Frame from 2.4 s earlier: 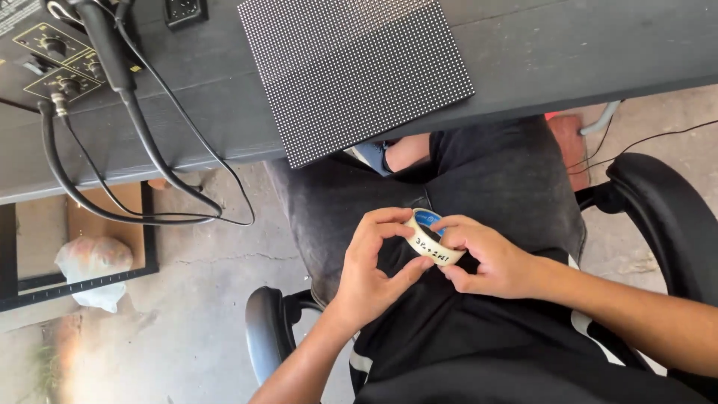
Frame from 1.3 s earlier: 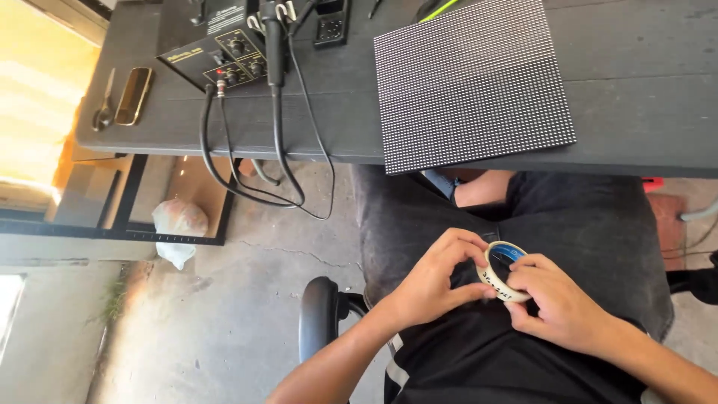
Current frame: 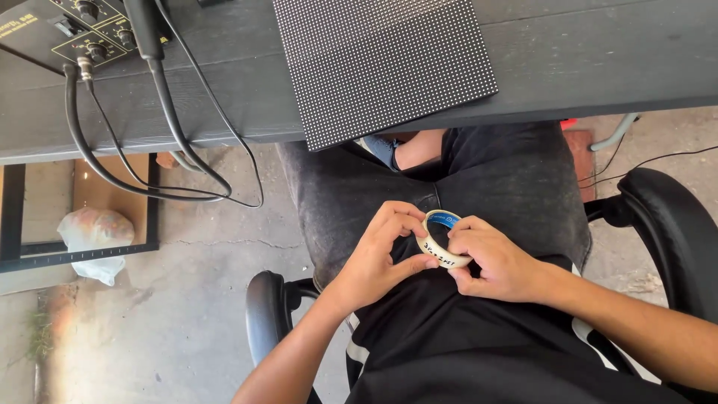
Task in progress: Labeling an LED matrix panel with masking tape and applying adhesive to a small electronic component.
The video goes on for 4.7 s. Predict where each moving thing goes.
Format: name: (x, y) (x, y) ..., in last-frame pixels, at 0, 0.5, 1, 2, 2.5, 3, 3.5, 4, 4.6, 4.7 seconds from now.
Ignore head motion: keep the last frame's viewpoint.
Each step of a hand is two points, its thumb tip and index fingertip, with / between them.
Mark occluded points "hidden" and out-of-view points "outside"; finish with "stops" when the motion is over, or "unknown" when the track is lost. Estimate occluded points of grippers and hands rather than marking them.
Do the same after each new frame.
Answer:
masking tape roll: (445, 239) (447, 238) (447, 237) (448, 237) (447, 238) (447, 242) (447, 240) (446, 240) (456, 262) (456, 267)
left hand: (437, 262)/(423, 237) (439, 259)/(425, 236) (438, 260)/(425, 237) (439, 258)/(425, 243) (439, 260)/(427, 235) (437, 261)/(422, 247) (438, 261)/(427, 236) (437, 262)/(421, 250) (428, 254)/(434, 247) (431, 257)/(436, 251)
right hand: (452, 267)/(449, 258) (452, 265)/(450, 258) (451, 266)/(454, 259) (452, 266)/(454, 259) (450, 266)/(453, 259) (453, 270)/(457, 263) (451, 269)/(455, 262) (452, 269)/(455, 263) (470, 270)/(475, 263) (468, 272)/(470, 263)

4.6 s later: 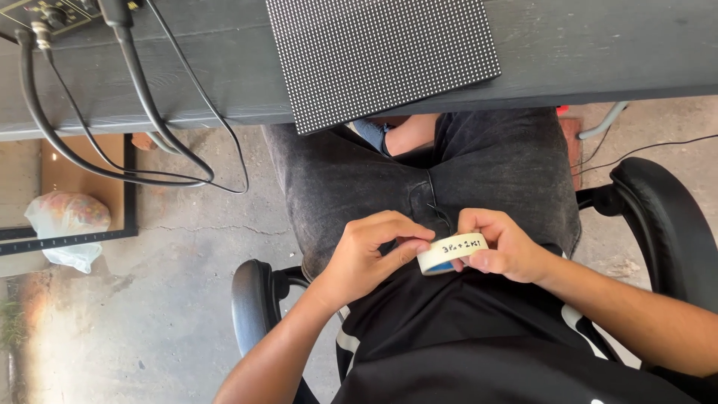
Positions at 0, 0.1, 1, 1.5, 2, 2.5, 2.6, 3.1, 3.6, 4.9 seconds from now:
masking tape roll: (452, 252) (452, 257) (452, 268) (454, 269) (454, 269) (453, 271) (454, 269) (452, 267) (454, 249) (448, 244)
left hand: (425, 244)/(431, 237) (428, 247)/(434, 241) (436, 253)/(428, 254) (436, 252)/(429, 253) (435, 254)/(424, 254) (438, 253)/(427, 254) (438, 251)/(430, 252) (436, 248)/(425, 248) (425, 238)/(430, 240) (415, 233)/(416, 245)
right hand: (466, 260)/(470, 252) (464, 262)/(466, 252) (464, 253)/(458, 254) (467, 251)/(460, 255) (463, 250)/(455, 254) (464, 251)/(456, 255) (466, 250)/(457, 255) (462, 244)/(456, 251) (451, 266)/(466, 255) (434, 264)/(451, 261)

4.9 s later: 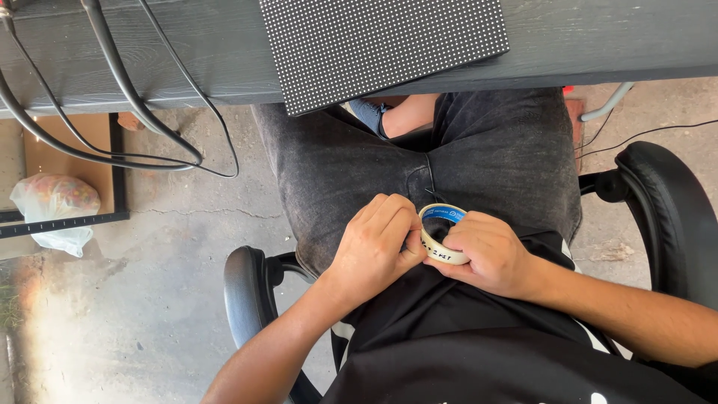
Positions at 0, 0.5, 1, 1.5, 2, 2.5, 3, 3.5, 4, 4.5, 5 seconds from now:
masking tape roll: (444, 233) (446, 229) (441, 231) (442, 224) (445, 218) (445, 206) (449, 211) (450, 218) (451, 218) (503, 185) outside
handwritten masking tape label: hidden hidden hidden hidden (418, 235) (410, 233) (410, 230) (413, 215) (428, 218) (449, 222) (421, 211)
left hand: (409, 222)/(411, 235) (409, 224)/(414, 226) (411, 220)/(408, 228) (412, 232)/(407, 237) (401, 234)/(399, 239) (389, 234)/(389, 237) (391, 231)/(388, 234) (434, 238)/(423, 183) (439, 225)/(439, 223) (442, 233)/(442, 220) (420, 227)/(424, 206)
right hand: (429, 254)/(447, 251) (433, 248)/(452, 243) (432, 251)/(447, 241) (432, 242)/(444, 230) (435, 237)/(431, 214) (439, 230)/(418, 208) (437, 228)/(429, 221) (441, 225)/(440, 225) (444, 231)/(440, 226) (501, 180)/(491, 157) outside

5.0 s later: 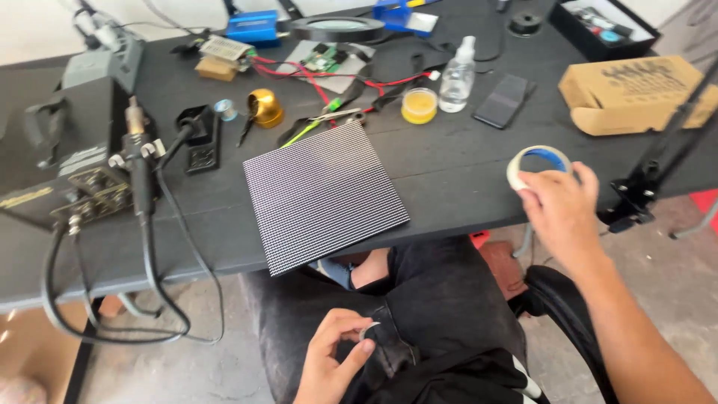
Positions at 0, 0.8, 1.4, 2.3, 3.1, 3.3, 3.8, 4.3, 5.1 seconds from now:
handwritten masking tape label: (369, 328) (330, 247) (323, 228) (307, 229) stops
left hand: (371, 341)/(371, 324) (328, 252)/(341, 235) (302, 243)/(298, 216) (292, 229)/(292, 221) (282, 236)/(283, 230) (309, 262)/(299, 238) (304, 264)/(297, 241) (304, 261)/(291, 244) (306, 261)/(293, 245)
right hand: (525, 192)/(518, 179) (347, 245)/(348, 236) (332, 222)/(335, 225) (320, 220)/(334, 225) (326, 224)/(327, 217) (326, 267)/(311, 230) (331, 256)/(313, 233) (328, 256)/(316, 235) (329, 255)/(328, 231)

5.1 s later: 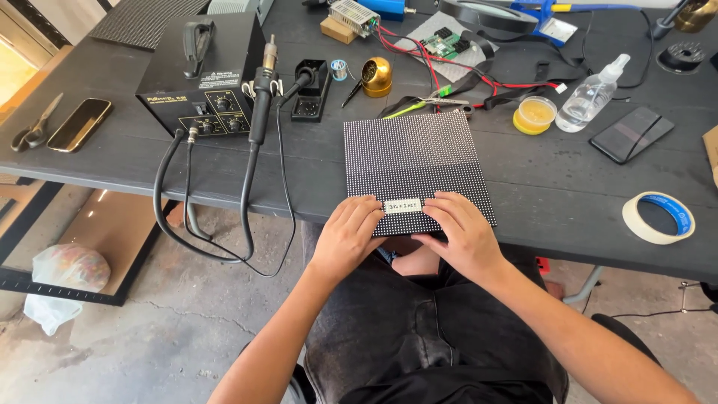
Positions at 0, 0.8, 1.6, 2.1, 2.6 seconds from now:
LED matrix panel: (416, 171) (422, 169) (414, 152) (396, 140) (403, 157)
left hand: (390, 229)/(384, 211) (410, 234)/(429, 204) (399, 211)/(413, 170) (380, 194)/(395, 154) (384, 205)/(404, 170)
right hand: (414, 231)/(423, 207) (490, 208)/(499, 179) (530, 135)/(490, 143) (454, 119)/(452, 113) (460, 123)/(450, 129)

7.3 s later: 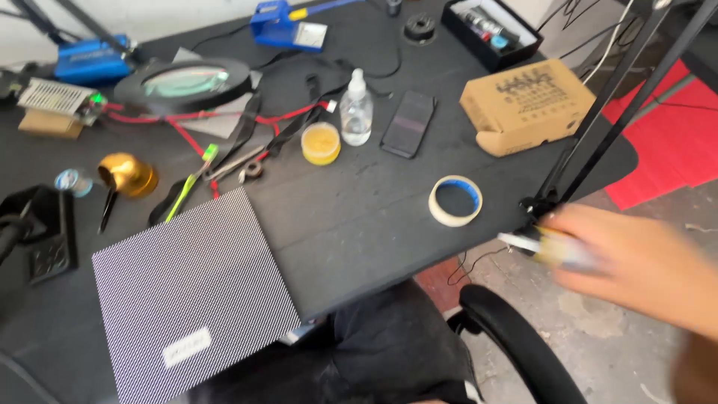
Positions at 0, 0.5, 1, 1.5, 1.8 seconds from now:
adhesive tube: (561, 250) (452, 144) (328, 334) outside outside
marker pen with black cap: hidden (483, 187) (441, 184) stops
right hand: (560, 277)/(548, 237) (461, 169)/(467, 146) (319, 323)/(300, 312) (290, 352)/(293, 379) (294, 375)/outside

